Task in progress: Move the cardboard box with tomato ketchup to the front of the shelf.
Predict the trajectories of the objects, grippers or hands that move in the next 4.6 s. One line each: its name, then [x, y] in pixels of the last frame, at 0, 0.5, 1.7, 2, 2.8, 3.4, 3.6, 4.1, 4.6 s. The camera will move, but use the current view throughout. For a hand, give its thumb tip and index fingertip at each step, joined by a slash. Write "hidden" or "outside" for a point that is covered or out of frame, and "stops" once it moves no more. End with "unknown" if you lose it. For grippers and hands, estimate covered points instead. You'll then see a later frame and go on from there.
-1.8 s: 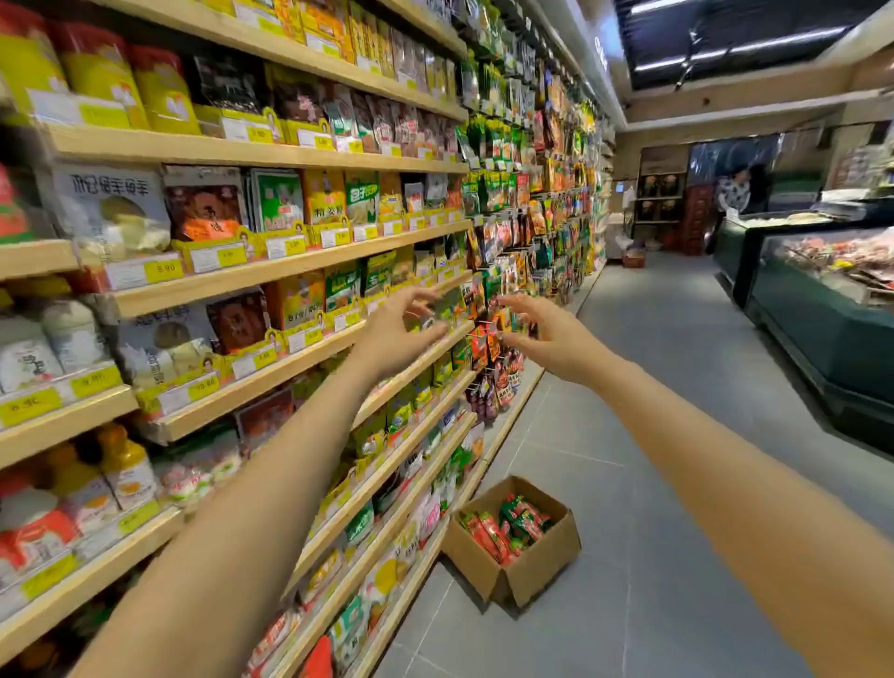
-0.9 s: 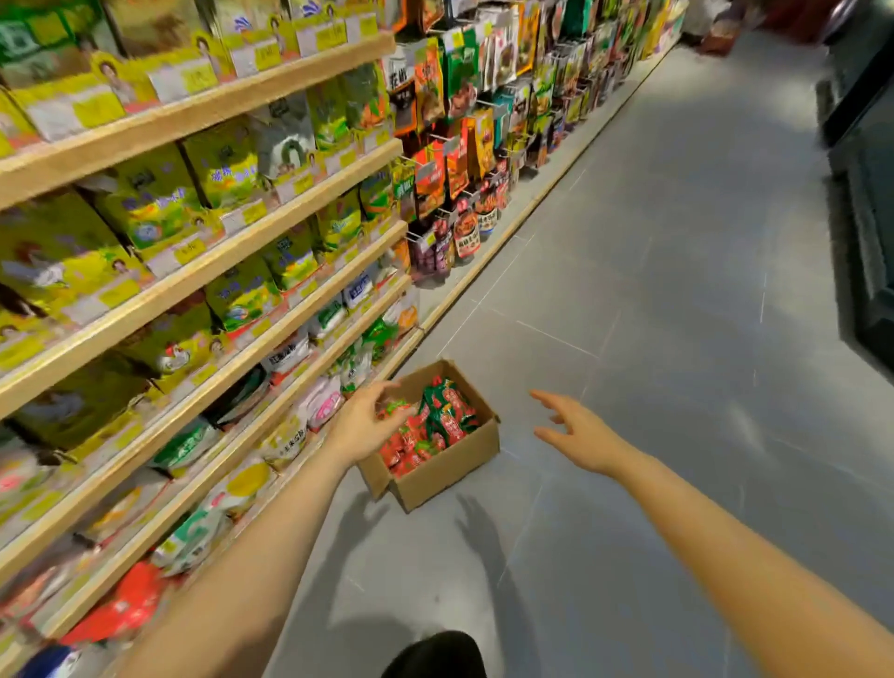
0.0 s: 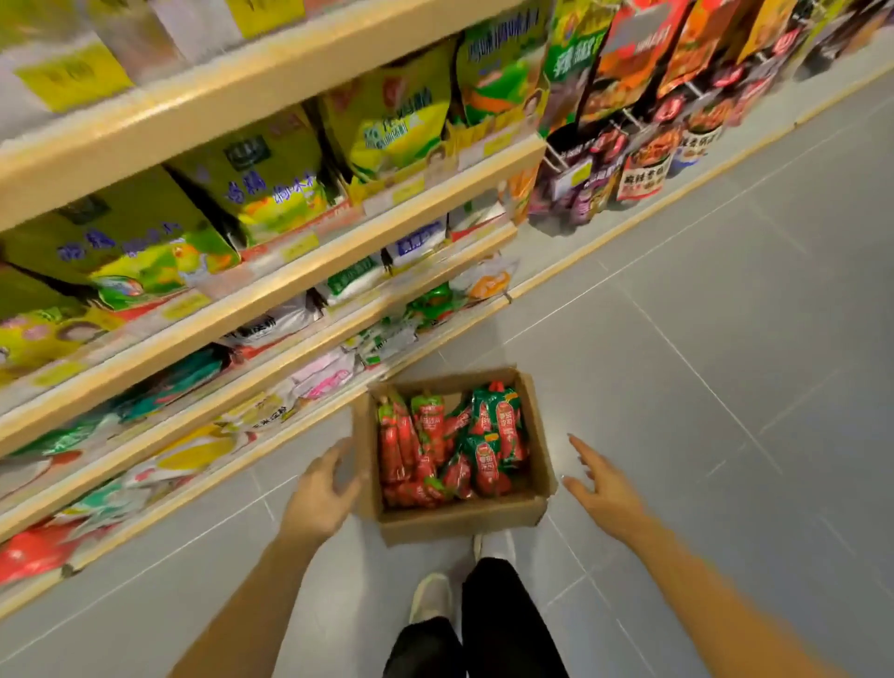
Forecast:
open cardboard box: [454, 454] [454, 449] [337, 576] outside outside outside outside outside outside
left hand: [368, 472]/[351, 442] [399, 452]/[375, 425] [221, 655]/[181, 630] outside outside outside outside outside outside
right hand: [557, 474]/[565, 432] [522, 448]/[535, 417] [399, 512]/[369, 478] [267, 610]/[227, 580] outside outside outside outside outside

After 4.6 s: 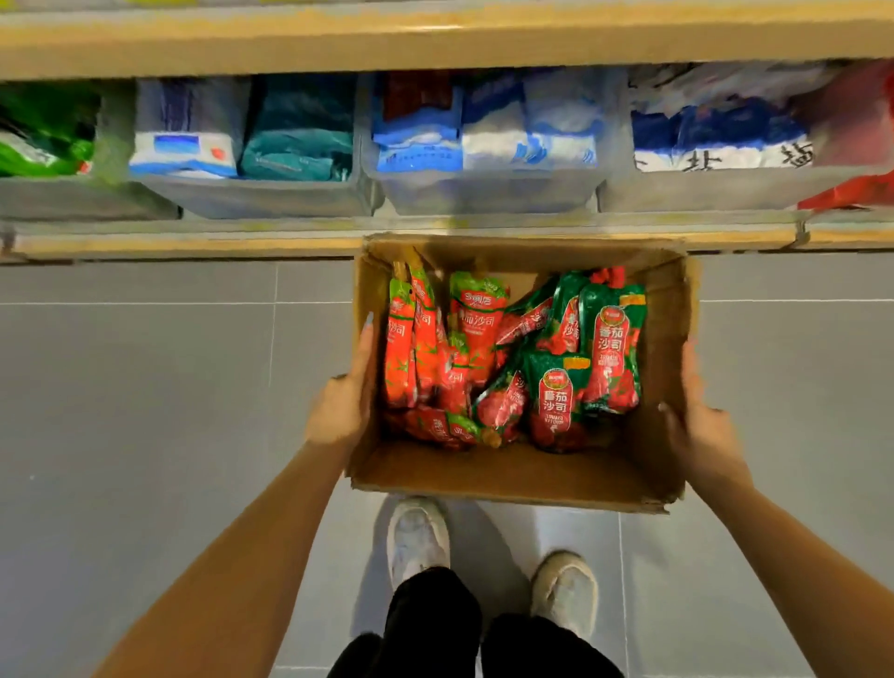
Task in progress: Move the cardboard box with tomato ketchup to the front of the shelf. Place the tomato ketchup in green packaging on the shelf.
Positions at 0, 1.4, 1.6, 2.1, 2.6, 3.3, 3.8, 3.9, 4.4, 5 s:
open cardboard box: [520, 372] [553, 383] [650, 300] stops
green ketchup pouch: [555, 403] [555, 403] [555, 403] [555, 403] [579, 358] [642, 141] [702, 42] [696, 54] outside outside
left hand: [373, 377]/[362, 318] [393, 366]/[381, 307] [447, 343]/[432, 287] [523, 315]/[527, 278] [559, 334]/[555, 262] [687, 215]/[664, 145] [776, 97]/[744, 29] [741, 107]/[711, 49] outside outside
right hand: [663, 404]/[683, 344] [662, 371]/[682, 313] [653, 347]/[665, 299] [559, 343]/[562, 345] [589, 308]/[582, 307] outside outside outside outside outside

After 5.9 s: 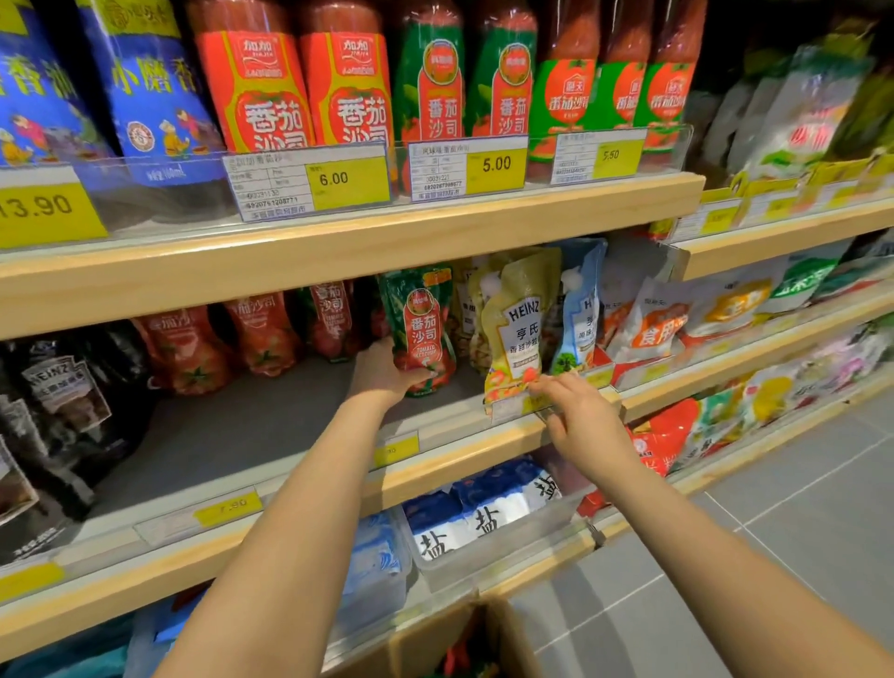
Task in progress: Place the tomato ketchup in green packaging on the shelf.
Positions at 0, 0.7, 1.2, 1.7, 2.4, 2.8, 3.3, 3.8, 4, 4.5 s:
green ketchup pouch: outside outside outside outside outside outside outside outside [481, 614] [480, 520]
left hand: [433, 370]/[406, 345] [449, 555]/[446, 521] outside/[465, 663] outside/[472, 625] outside outside [477, 629]/[463, 624] [489, 492]/[454, 466] [456, 512]/[420, 428] [503, 554]/[478, 502]
right hand: [551, 412]/[528, 381] [545, 537]/[526, 484] outside/[521, 668] outside/[521, 664] outside/[525, 664] outside/[521, 664] [526, 660]/[518, 608] [480, 545]/[500, 557] [490, 497]/[515, 519] [493, 409]/[499, 436]

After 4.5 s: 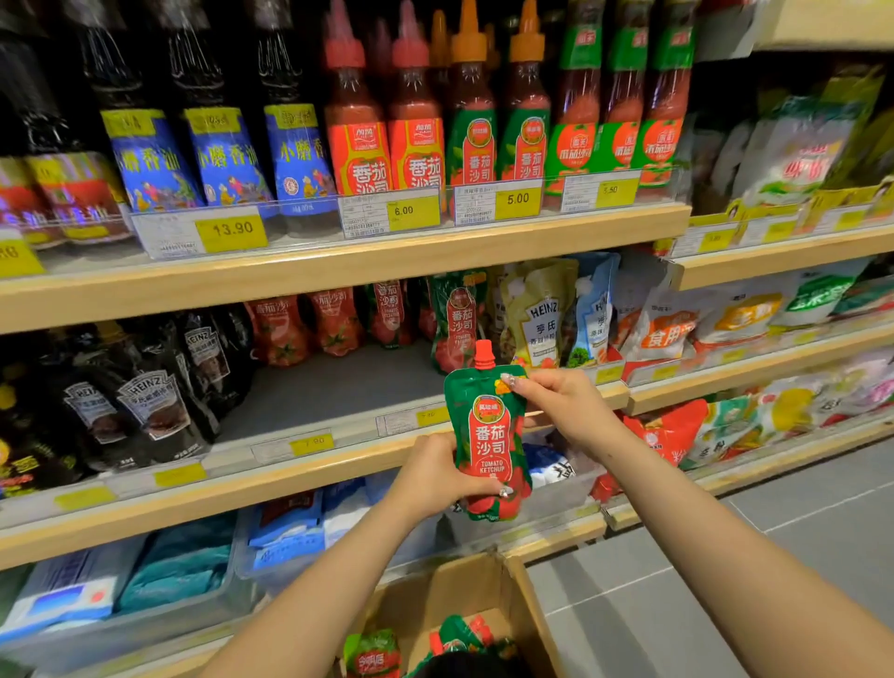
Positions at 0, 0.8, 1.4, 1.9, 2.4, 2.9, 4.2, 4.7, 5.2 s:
green ketchup pouch: [487, 440] [475, 331] [469, 329] [464, 325] stops
green ketchup pouch: [458, 637] [458, 637] [458, 637] [458, 637] [458, 637] [458, 637] outside [485, 655] [522, 481]
left hand: [509, 487]/[493, 451] [486, 368]/[464, 355] [482, 372]/[459, 348] [471, 362]/[451, 348] [452, 461]/[454, 452] [452, 653]/[444, 623] [502, 661]/[479, 640] [513, 603]/[465, 498] [536, 513]/[513, 483]
right hand: [507, 378]/[512, 401] [551, 382]/[538, 356] [559, 399]/[541, 369] [559, 404]/[539, 367] [547, 512]/[533, 469] [529, 649]/[526, 593] [503, 638]/[500, 603] [490, 541]/[492, 537] [516, 393]/[522, 405]

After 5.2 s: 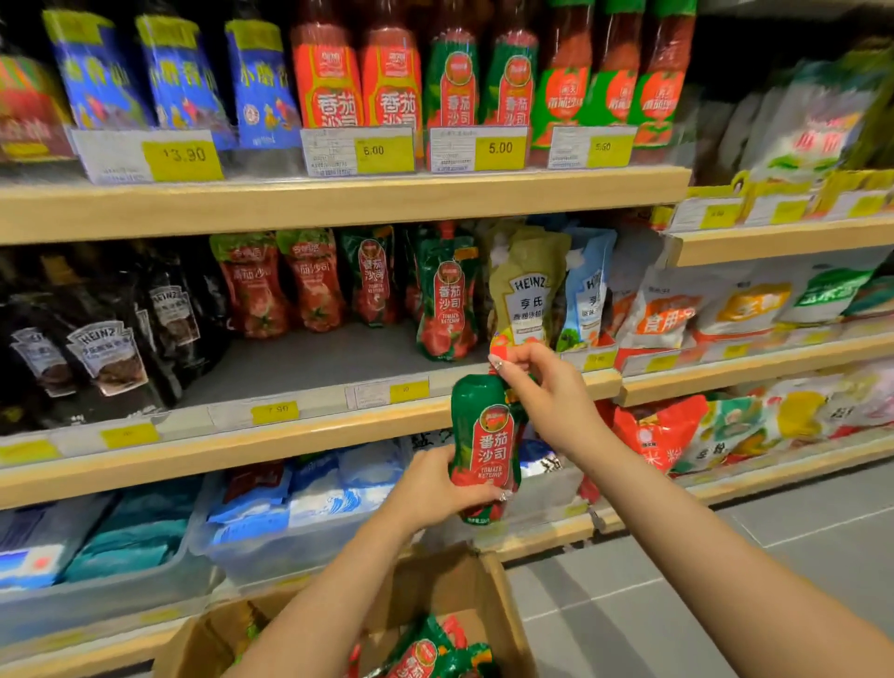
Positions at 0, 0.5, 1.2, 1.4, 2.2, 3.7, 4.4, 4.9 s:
green ketchup pouch: [489, 447] [485, 417] [447, 304] [452, 309] stops
green ketchup pouch: hidden hidden hidden hidden [392, 675] [410, 665] [428, 518] [441, 492]
left hand: [509, 494]/[489, 463] [506, 463]/[488, 435] [467, 342]/[445, 333] [460, 341]/[436, 332] [412, 451]/[411, 436] [449, 599]/[441, 588] [444, 500]/[437, 447] [483, 531]/[452, 492]
right hand: [492, 357]/[497, 370] [489, 369]/[491, 340] [456, 315]/[458, 303] [461, 319]/[468, 311] [490, 443]/[496, 417] [491, 637]/[490, 600] [470, 437]/[465, 467] [481, 413]/[468, 427]

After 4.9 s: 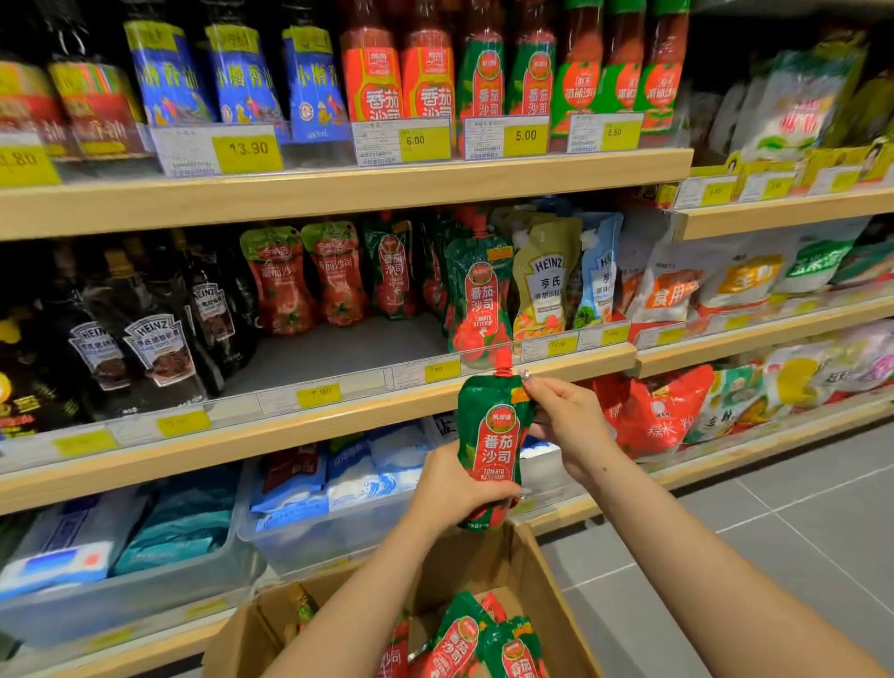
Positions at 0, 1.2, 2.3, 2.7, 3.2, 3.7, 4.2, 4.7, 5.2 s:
green ketchup pouch: [494, 447] [412, 294] [405, 302] [408, 292] stops
green ketchup pouch: [515, 654] [515, 654] [515, 654] [515, 654] [515, 654] [515, 654] outside [504, 616] [475, 573]
left hand: [529, 488]/[494, 458] [423, 336]/[408, 307] [417, 339]/[391, 322] [413, 327]/[390, 307] [424, 378]/[420, 366] [489, 628]/[489, 620] [505, 633]/[502, 635] [515, 599]/[516, 597] [488, 526]/[466, 499]
right hand: [519, 380]/[509, 392] [404, 309]/[408, 286] [516, 347]/[508, 336] [523, 355]/[508, 343] [538, 420]/[526, 394] [569, 616]/[559, 592] [569, 621]/[554, 597] [558, 594]/[552, 572] [496, 507]/[499, 504]

